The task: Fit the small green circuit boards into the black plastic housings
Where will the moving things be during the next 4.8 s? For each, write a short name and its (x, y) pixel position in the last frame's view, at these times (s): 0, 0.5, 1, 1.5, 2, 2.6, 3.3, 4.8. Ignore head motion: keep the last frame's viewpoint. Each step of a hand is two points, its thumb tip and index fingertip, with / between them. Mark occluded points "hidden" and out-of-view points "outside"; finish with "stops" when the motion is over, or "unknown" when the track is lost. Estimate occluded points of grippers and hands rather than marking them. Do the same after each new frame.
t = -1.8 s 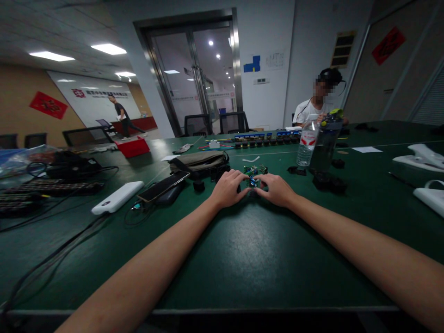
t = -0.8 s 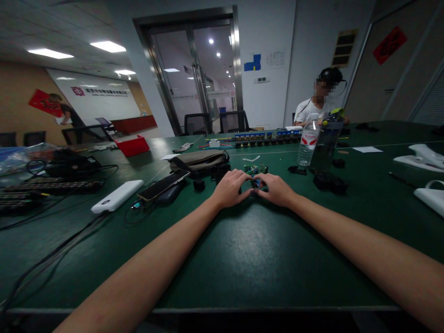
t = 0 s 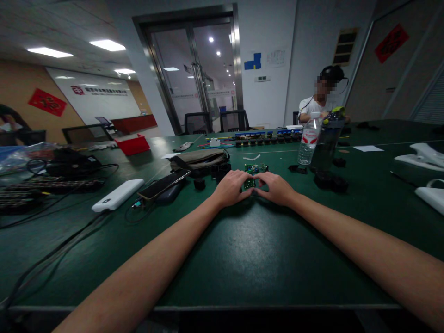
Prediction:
small green circuit board: (250, 183) (250, 183) (251, 183) (253, 183) (261, 180) (264, 182) (262, 187) (260, 182)
black plastic housing: hidden hidden hidden hidden (234, 187) (238, 182) (241, 182) (248, 182)
left hand: (253, 189)/(252, 181) (254, 189)/(251, 179) (253, 189)/(250, 178) (252, 188)/(249, 181) (237, 195)/(235, 186) (240, 190)/(238, 180) (238, 189)/(239, 180) (249, 188)/(248, 180)
right hand: (255, 190)/(252, 182) (257, 189)/(253, 178) (257, 189)/(253, 180) (256, 189)/(252, 180) (263, 185)/(260, 178) (266, 186)/(260, 180) (255, 192)/(254, 189) (255, 189)/(252, 178)

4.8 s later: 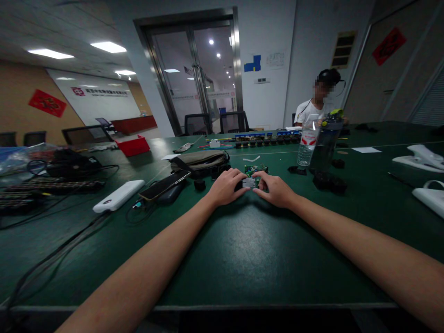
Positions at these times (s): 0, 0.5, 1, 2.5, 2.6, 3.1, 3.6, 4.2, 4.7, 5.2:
black plastic housing: (248, 183) (252, 181) (251, 181) (242, 194) (241, 189) (241, 182) (242, 185) (243, 185) stops
left hand: (249, 189)/(248, 181) (249, 187)/(247, 178) (255, 189)/(255, 179) (250, 201)/(247, 196) (248, 191)/(246, 186) (239, 189)/(241, 180) (238, 191)/(243, 181) (244, 193)/(246, 182) (245, 193)/(249, 183) (246, 194)/(250, 183)
right hand: (255, 190)/(252, 180) (258, 188)/(254, 178) (255, 191)/(255, 192) (265, 186)/(262, 183) (265, 188)/(261, 183) (261, 191)/(257, 185) (261, 192)/(256, 186) (263, 190)/(254, 185) (262, 188)/(255, 185) (259, 187)/(259, 188)

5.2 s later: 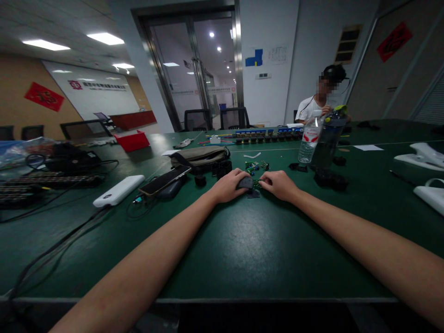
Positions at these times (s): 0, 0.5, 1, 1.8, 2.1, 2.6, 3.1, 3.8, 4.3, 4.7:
left hand: (246, 190)/(250, 179) (247, 190)/(250, 179) (245, 188)/(248, 178) (244, 186)/(244, 177) (243, 187)/(244, 177) (245, 187)/(244, 178) (249, 186)/(250, 170) (253, 185)/(250, 177) stops
right hand: (260, 183)/(259, 184) (259, 183)/(260, 184) (260, 181)/(261, 184) (262, 179)/(261, 182) (262, 179)/(261, 182) (261, 180)/(259, 182) (260, 177)/(256, 176) stops

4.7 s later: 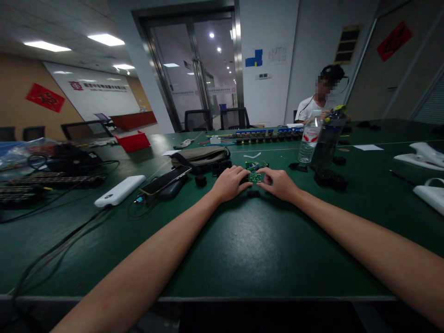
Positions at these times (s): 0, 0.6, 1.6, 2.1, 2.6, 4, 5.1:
left hand: (252, 184)/(250, 175) (253, 184)/(249, 177) (251, 180)/(248, 184) (252, 181)/(249, 183) (251, 182)/(248, 184) (253, 185)/(251, 177) (253, 184)/(252, 176)
right hand: (257, 184)/(255, 175) (257, 184)/(255, 176) (257, 179)/(263, 187) (258, 177)/(264, 190) (258, 178)/(265, 190) (256, 177)/(262, 186) (259, 174)/(264, 182)

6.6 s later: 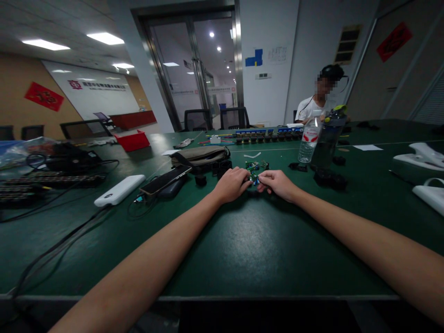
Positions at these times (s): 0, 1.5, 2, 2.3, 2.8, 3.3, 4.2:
left hand: (252, 183)/(249, 180) (256, 189)/(254, 172) stops
right hand: (254, 179)/(257, 182) (256, 177)/(258, 182) (258, 179)/(257, 176) (258, 188)/(253, 172) stops

